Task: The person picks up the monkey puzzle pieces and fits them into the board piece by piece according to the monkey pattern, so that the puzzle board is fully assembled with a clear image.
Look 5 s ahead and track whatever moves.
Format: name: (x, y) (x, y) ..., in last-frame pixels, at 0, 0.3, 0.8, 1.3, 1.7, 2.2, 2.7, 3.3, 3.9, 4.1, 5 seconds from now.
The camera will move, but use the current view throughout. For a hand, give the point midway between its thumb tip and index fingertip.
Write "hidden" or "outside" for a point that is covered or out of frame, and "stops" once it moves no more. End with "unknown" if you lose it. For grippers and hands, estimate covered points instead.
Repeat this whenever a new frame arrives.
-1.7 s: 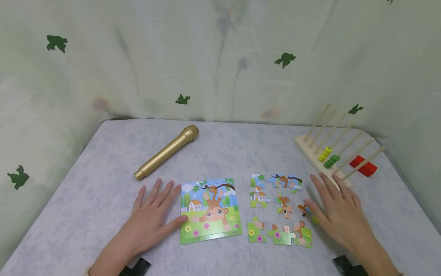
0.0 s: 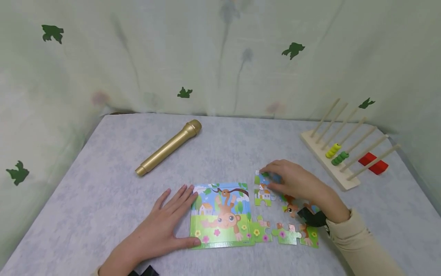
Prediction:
puzzle piece with cloud and tree: (263, 179) (262, 178) (258, 176) (251, 177) (240, 179) (225, 186) (216, 195) (206, 201) (206, 200) stops
right hand: (257, 181) (257, 181) (255, 180) (249, 181) (238, 182) (224, 189) (212, 197) (205, 201) (203, 200) (203, 200) (206, 198)

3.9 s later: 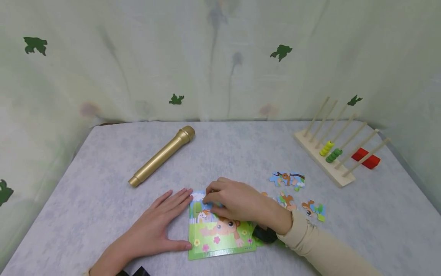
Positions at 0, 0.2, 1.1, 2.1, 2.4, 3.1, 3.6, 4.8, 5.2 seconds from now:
puzzle piece with monkey tail: (280, 179) (280, 179) (280, 179) (280, 179) (280, 179) (280, 179) (284, 181) (276, 182) (269, 183)
right hand: (201, 207) (200, 207) (203, 205) (234, 193) (241, 189) (265, 178) (273, 179) (269, 179) (263, 180)

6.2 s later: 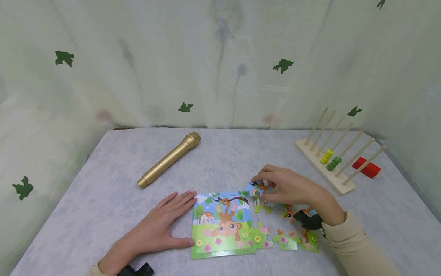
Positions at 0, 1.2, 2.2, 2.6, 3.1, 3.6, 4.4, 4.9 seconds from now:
puzzle piece with monkey tail: (256, 189) (227, 200) (220, 205) stops
right hand: (249, 189) (223, 201) (216, 206) (214, 207) (214, 208) (213, 203) (230, 191) (254, 186)

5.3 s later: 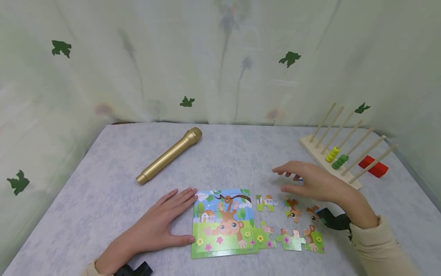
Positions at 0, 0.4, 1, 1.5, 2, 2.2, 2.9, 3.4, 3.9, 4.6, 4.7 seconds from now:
puzzle piece with branch and sky: (299, 181) (299, 181) (299, 181) (302, 184) (302, 185) (300, 184) (292, 182) (284, 183) (276, 186) (256, 194) (254, 195)
right hand: (271, 181) (280, 180) (289, 185) (293, 186) (292, 186) (292, 185) (286, 181) (277, 182) (268, 184) (250, 191) (247, 192)

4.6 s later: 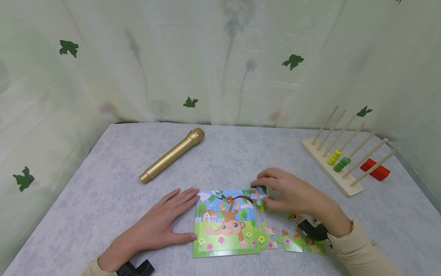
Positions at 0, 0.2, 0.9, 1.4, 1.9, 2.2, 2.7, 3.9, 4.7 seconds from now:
puzzle piece with branch and sky: (258, 194) (256, 195) (245, 204) stops
right hand: (252, 192) (249, 193) (240, 202) (236, 205) (235, 205) (235, 205) (238, 201) (257, 205) (257, 208)

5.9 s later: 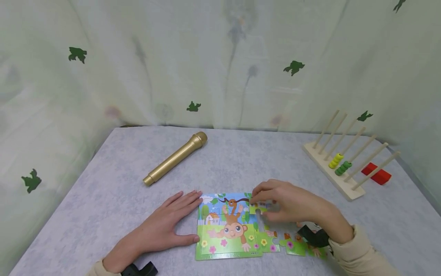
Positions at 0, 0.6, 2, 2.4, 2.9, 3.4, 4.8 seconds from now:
puzzle piece with house: (259, 206) (244, 208) (216, 219) (213, 223) stops
right hand: (251, 208) (236, 209) (209, 220) (206, 225) (205, 226) (204, 226) (206, 220)

